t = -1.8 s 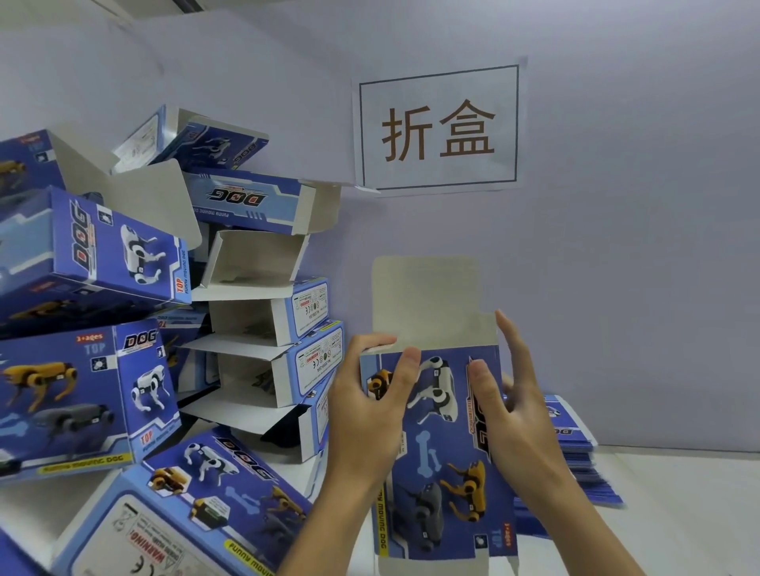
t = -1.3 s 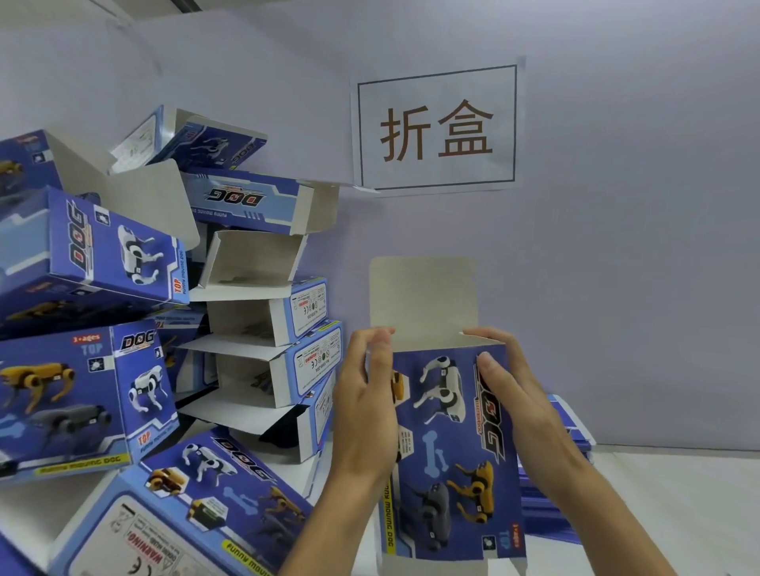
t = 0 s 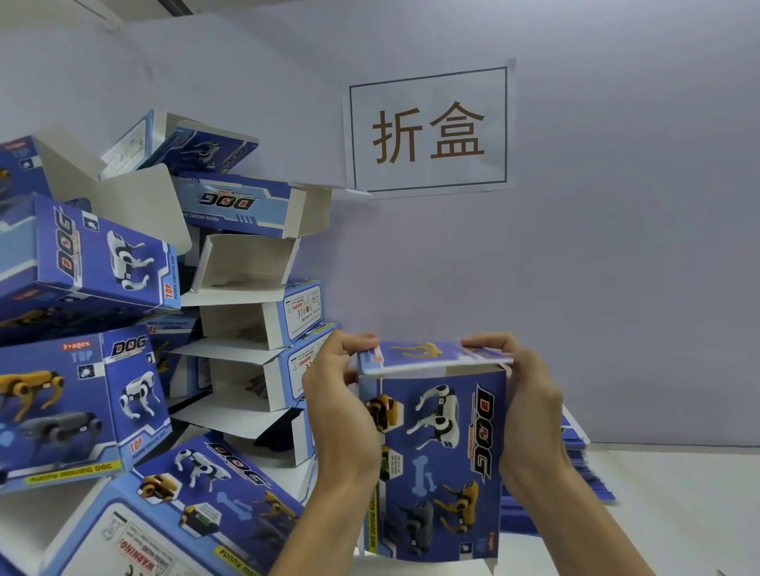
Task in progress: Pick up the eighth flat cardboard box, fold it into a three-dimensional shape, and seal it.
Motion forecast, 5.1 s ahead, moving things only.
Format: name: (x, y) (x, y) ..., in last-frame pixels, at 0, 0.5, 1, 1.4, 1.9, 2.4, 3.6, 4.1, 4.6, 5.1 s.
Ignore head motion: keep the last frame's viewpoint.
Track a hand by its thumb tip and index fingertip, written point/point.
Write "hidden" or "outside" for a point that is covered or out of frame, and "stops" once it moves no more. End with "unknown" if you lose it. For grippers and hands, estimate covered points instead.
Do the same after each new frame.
blue robot-dog cardboard box: (435, 451) (425, 449) (490, 445) (466, 480) (479, 500) (477, 500) (480, 409) (424, 446) (427, 451) (430, 450)
left hand: (348, 354)/(382, 344) (330, 338)/(344, 312) (356, 343)/(373, 344) (368, 382)/(373, 366) (411, 396)/(413, 379) (409, 397)/(406, 378) (362, 345)/(362, 330) (386, 350)/(382, 335) (359, 353)/(368, 348) (352, 342)/(375, 352)
right hand: (495, 352)/(459, 354) (453, 386)/(457, 300) (533, 338)/(504, 347) (488, 351)/(463, 415) (443, 393)/(445, 378) (454, 399)/(445, 390) (497, 351)/(512, 299) (425, 399)/(441, 329) (462, 343)/(440, 353) (465, 349)/(458, 353)

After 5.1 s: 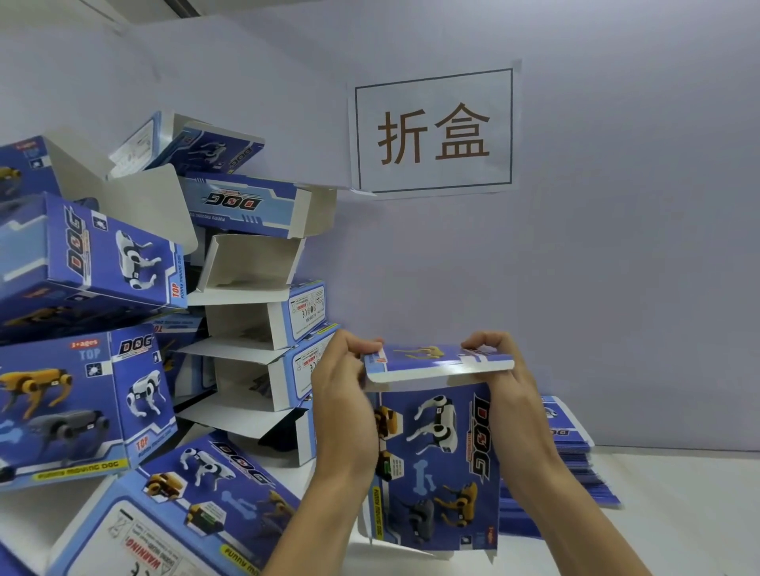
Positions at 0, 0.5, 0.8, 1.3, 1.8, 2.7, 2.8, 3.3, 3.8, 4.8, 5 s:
blue robot-dog cardboard box: (435, 451) (439, 449) (439, 448) (431, 448) (428, 448) (438, 449) (438, 450) (432, 449) (452, 449) stops
left hand: (357, 342)/(380, 353) (396, 338)/(398, 345) (396, 346)/(400, 347) (392, 362)/(393, 360) (388, 360)/(386, 360) (420, 369)/(406, 362) (414, 370)/(405, 363) (404, 362)/(393, 371) (459, 374)/(458, 361) (464, 382)/(454, 360) (461, 384)/(453, 377)
right hand: (471, 351)/(463, 354) (453, 349)/(459, 338) (465, 361)/(465, 345) (455, 377)/(456, 360) (444, 366)/(453, 353) (464, 383)/(466, 344) (467, 387)/(465, 348) (443, 392)/(453, 360) (457, 376)/(455, 352) (455, 383)/(448, 347) (455, 380)/(455, 340)

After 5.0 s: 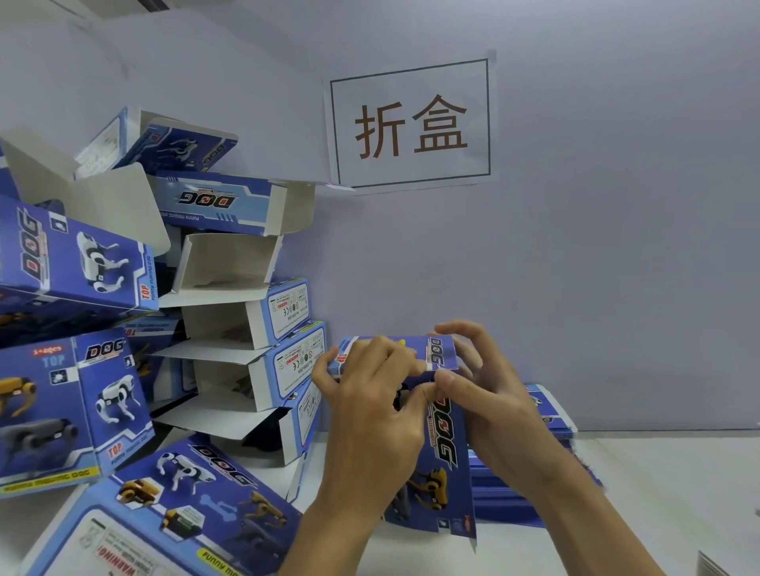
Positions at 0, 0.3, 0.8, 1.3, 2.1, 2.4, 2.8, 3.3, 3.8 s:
blue robot-dog cardboard box: (433, 442) (421, 434) (414, 430) (416, 431) (358, 320) (439, 342) (408, 429) (425, 437) (409, 456)
left hand: (437, 376)/(429, 369) (437, 378)/(398, 332) (397, 372)/(373, 352) (393, 366)/(382, 332) (303, 371)/(325, 381) (364, 376)/(379, 400) (339, 353)/(353, 340) (363, 360)/(346, 316) (385, 358)/(339, 333)
right hand: (432, 372)/(432, 332) (454, 357)/(452, 326) (460, 354)/(455, 325) (456, 345)/(455, 313) (382, 383)/(429, 343) (467, 350)/(483, 324) (449, 401)/(446, 352) (446, 377)/(442, 339) (420, 394)/(450, 320)

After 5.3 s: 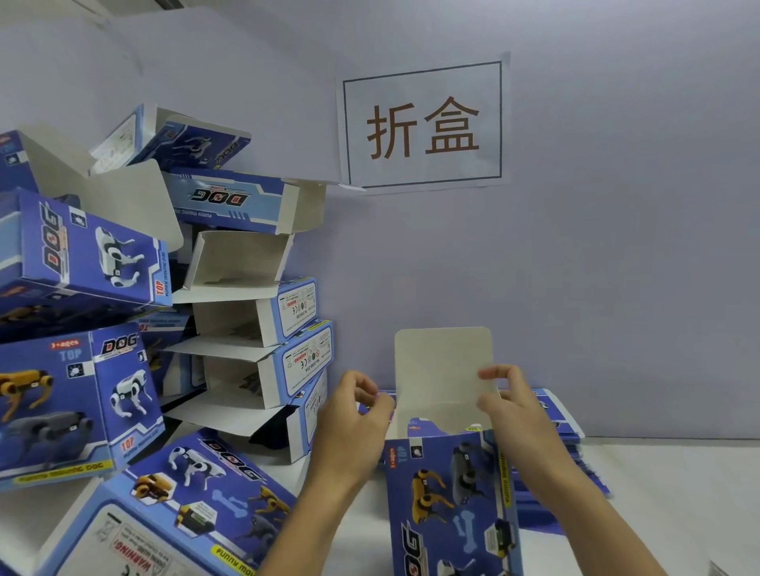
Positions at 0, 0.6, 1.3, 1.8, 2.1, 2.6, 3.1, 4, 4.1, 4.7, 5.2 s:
blue robot-dog cardboard box: (451, 487) (431, 481) (437, 483) (441, 496) (439, 500) (438, 512) (441, 508) (445, 516) (447, 517) (474, 474) (427, 367)
left hand: (382, 379)/(375, 394) (362, 374)/(360, 385) (365, 405)/(366, 414) (391, 389)/(408, 388) (418, 381)/(421, 408) (414, 412)/(412, 443) (416, 366)/(423, 356) (409, 363)/(427, 364) (417, 364)/(429, 350) (427, 500)/(427, 386) (407, 388)/(392, 352)
right hand: (483, 395)/(473, 374) (459, 387)/(462, 395) (496, 420)/(489, 417) (481, 381)/(469, 394) (471, 373)/(469, 411) (470, 408)/(470, 417) (481, 354)/(465, 353) (467, 349)/(466, 356) (469, 347)/(466, 348) (577, 331)/(580, 313) (527, 333)/(475, 336)

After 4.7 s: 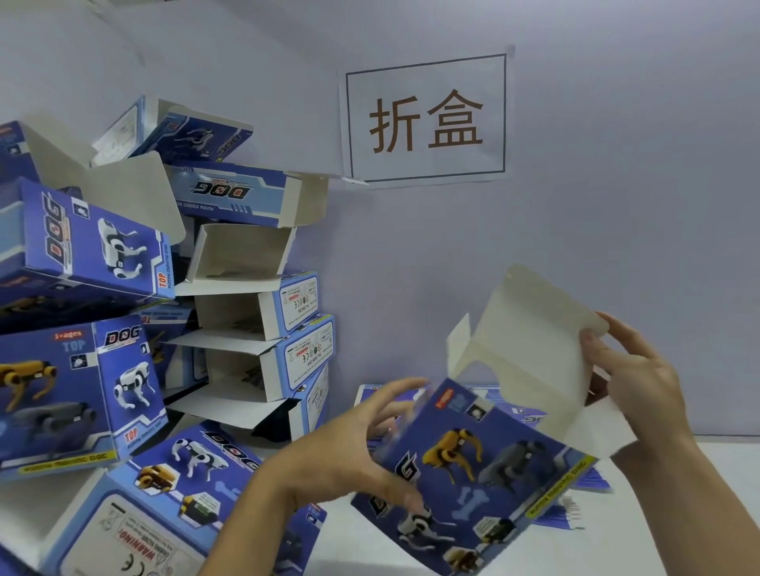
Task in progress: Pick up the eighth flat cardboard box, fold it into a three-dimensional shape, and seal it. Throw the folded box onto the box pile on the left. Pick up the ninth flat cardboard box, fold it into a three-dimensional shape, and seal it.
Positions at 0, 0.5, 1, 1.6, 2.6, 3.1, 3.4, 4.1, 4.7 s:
blue robot-dog cardboard box: (477, 466) (430, 360) (407, 420) (419, 423) (426, 425) (482, 389) (457, 351) (86, 20) hidden
left hand: (429, 492)/(429, 380) (410, 381)/(395, 346) (380, 351)/(373, 339) (347, 352)/(367, 350) (351, 359)/(356, 351) (427, 448)/(410, 368) (385, 397)/(386, 368) (375, 164)/(359, 178) (416, 468)/(412, 431)
right hand: (580, 326)/(584, 308) (530, 327)/(478, 330) (434, 428)/(435, 356) (446, 396)/(432, 357) (449, 392)/(449, 336) (527, 335)/(504, 330) (613, 357)/(536, 341) (501, 431)/(479, 434) (454, 459)/(450, 428)

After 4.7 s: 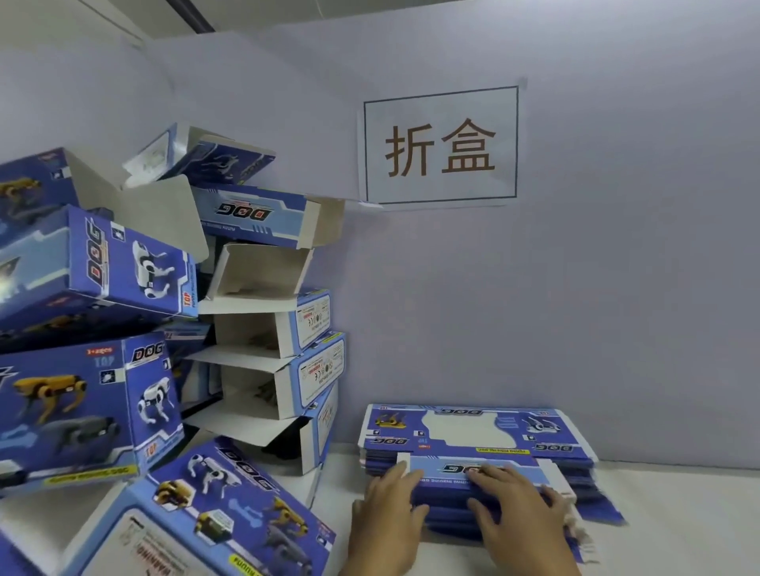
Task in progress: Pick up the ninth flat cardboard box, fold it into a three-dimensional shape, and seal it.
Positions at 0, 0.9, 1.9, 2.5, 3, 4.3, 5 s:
blue robot-dog cardboard box: (475, 470) (472, 470) (505, 359) (455, 404) (474, 410) (480, 460) (465, 478)
left hand: (425, 492)/(422, 454) (424, 460)/(419, 452) (402, 458)/(396, 452) (403, 382)/(399, 380) (405, 388)/(403, 385) (467, 413)/(468, 380) (428, 389)/(379, 307)
right hand: (464, 484)/(460, 451) (473, 472)/(464, 462) (596, 367)/(589, 362) (532, 383)/(523, 371) (537, 384)/(525, 376) (492, 377)/(483, 403) (464, 384)/(463, 402)

